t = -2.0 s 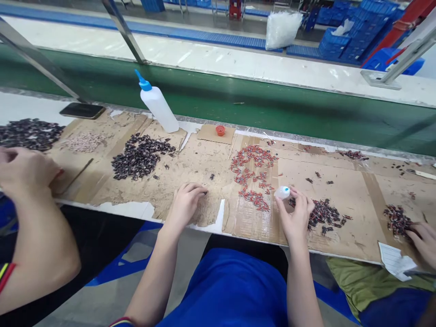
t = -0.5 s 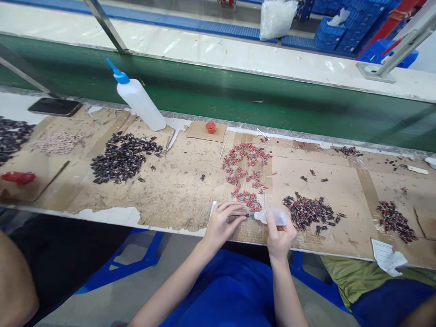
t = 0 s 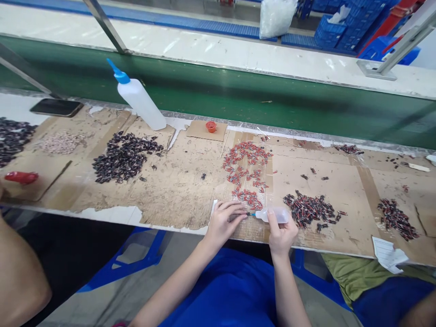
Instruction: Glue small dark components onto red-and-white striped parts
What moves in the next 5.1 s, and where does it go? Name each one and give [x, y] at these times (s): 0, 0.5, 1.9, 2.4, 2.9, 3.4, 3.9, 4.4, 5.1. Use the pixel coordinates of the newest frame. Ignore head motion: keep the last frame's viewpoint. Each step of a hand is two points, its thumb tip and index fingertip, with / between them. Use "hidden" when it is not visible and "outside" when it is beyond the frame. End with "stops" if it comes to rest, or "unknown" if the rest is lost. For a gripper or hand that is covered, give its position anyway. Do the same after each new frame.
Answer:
small glue bottle with teal tip: [274, 215] [288, 203] [277, 189] stops
red-and-white striped part: hidden hidden [260, 208] [253, 209] [251, 210] [250, 215] [251, 214] [252, 213] hidden
left hand: [246, 215]/[246, 211] [243, 211]/[245, 206] [250, 215]/[252, 208] [249, 208]/[252, 207] [247, 213]/[251, 211] [246, 218]/[249, 215] [250, 219]/[252, 216] [248, 216]/[250, 216] [203, 176]/[207, 176]
right hand: [270, 209]/[268, 213] [281, 205]/[293, 207] [261, 208]/[259, 208] [254, 213]/[257, 208] [249, 213]/[252, 210] [251, 216]/[252, 215] [253, 218]/[252, 217] [253, 216]/[252, 210] [268, 194]/[286, 183]

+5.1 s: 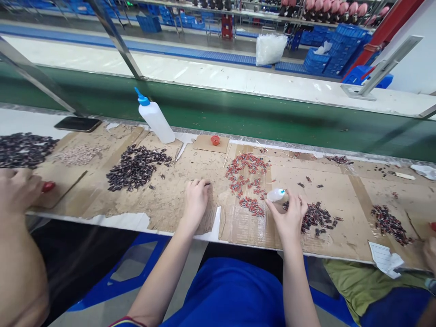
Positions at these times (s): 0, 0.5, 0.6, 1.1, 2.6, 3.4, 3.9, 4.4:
small glue bottle with teal tip: [276, 195] [281, 206] [285, 215] [270, 215] [284, 201] [278, 197] stops
small dark component: [208, 184] [247, 218] [246, 215] [247, 215] [245, 215] [244, 215] [244, 215] [251, 225]
left hand: [207, 184]/[211, 184] [244, 215]/[248, 216] [244, 214]/[247, 215] [242, 217]/[244, 205] [242, 215]/[244, 212] [242, 204]/[245, 208] [244, 205]/[247, 206] [250, 218]/[251, 221]
right hand: [268, 200]/[283, 190] [276, 210]/[279, 205] [281, 214]/[282, 209] [267, 210]/[266, 216] [276, 205]/[288, 204] [254, 216]/[256, 206] [259, 214]/[254, 210] [253, 216]/[248, 218]

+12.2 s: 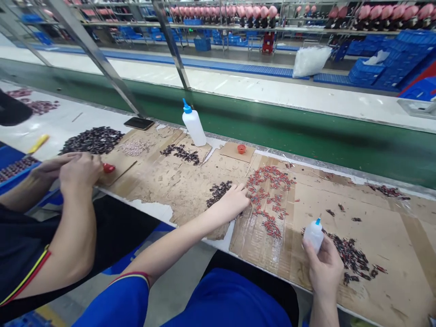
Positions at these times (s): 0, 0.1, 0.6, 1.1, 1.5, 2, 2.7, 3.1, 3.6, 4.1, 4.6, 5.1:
small glue bottle with teal tip: [313, 236] [317, 241] [318, 256] [285, 247] [280, 243] [282, 244] [302, 244] [302, 224] [298, 222] stops
small dark component: hidden hidden hidden [255, 234] [255, 234] [255, 233] [254, 233] [255, 233] [257, 235] [259, 238] [261, 241] [261, 241]
left hand: [245, 204]/[244, 207] [247, 204]/[245, 207] [254, 233]/[257, 233] [252, 233]/[256, 231] [251, 233]/[256, 231] [252, 232]/[256, 231] [251, 232]/[256, 229] [253, 212]/[254, 213] [262, 232]/[265, 233] [256, 229]/[259, 229] [257, 242]/[264, 243] [259, 242]/[264, 242]
right hand: [302, 238]/[310, 232] [310, 241]/[314, 235] [320, 252]/[313, 247] [280, 238]/[278, 240] [274, 236]/[273, 238] [278, 236]/[275, 238] [296, 239]/[300, 238] [291, 220]/[314, 220] [264, 237]/[266, 234] [273, 238]/[277, 234] [264, 241]/[264, 241] [263, 243]/[261, 242]

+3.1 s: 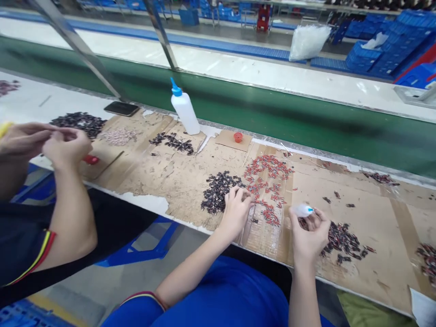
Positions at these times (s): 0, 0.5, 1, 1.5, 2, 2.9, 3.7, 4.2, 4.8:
small glue bottle with teal tip: [302, 211] [299, 210] [299, 210] [299, 210] [299, 210] [299, 210] [302, 216] [299, 234] [285, 231]
small dark component: [255, 221] [257, 223] [259, 226] [262, 229] [262, 229] [270, 233] hidden hidden hidden
red-and-white striped part: hidden [267, 221] [275, 222] [265, 226] [264, 227] [271, 231] hidden hidden hidden
left hand: [252, 201]/[254, 202] [263, 220]/[266, 221] [256, 217]/[259, 217] [259, 230]/[265, 231] [261, 230]/[265, 230] [266, 237]/[270, 230] [240, 204]/[243, 206] [251, 220]/[255, 221] [251, 222]/[255, 220]
right hand: [290, 208]/[313, 207] [265, 225]/[267, 222] [273, 226]/[277, 221] [266, 229]/[265, 228] [264, 231]/[262, 229] [273, 240]/[270, 232] [290, 213]/[300, 210] [299, 233]/[295, 235] [281, 226]/[278, 226]

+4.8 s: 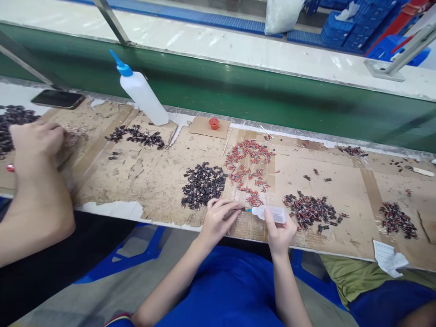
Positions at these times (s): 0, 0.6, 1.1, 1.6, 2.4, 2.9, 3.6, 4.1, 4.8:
small glue bottle with teal tip: [270, 213] [268, 213] [268, 212] [292, 201] [285, 193] stops
small dark component: [243, 209] [243, 208] [243, 208] [241, 207] [242, 207] [242, 208] [244, 209] [246, 213] [295, 209]
red-and-white striped part: hidden hidden hidden hidden [253, 207] [252, 206] [246, 208] [247, 211] [296, 207]
left hand: [238, 210]/[241, 207] [238, 209]/[240, 207] [238, 209]/[240, 207] [235, 197]/[237, 195] [249, 201]/[249, 203] [240, 210]/[243, 205] [240, 210]/[244, 209] [243, 214]/[246, 214] [240, 205]/[242, 202]
right hand: [266, 209]/[264, 209] [264, 208]/[264, 210] [263, 207]/[262, 210] [281, 201]/[302, 205] [253, 212]/[257, 207] [254, 208]/[251, 206] [248, 210]/[245, 208] [249, 214]/[246, 212] [298, 212]/[295, 207]

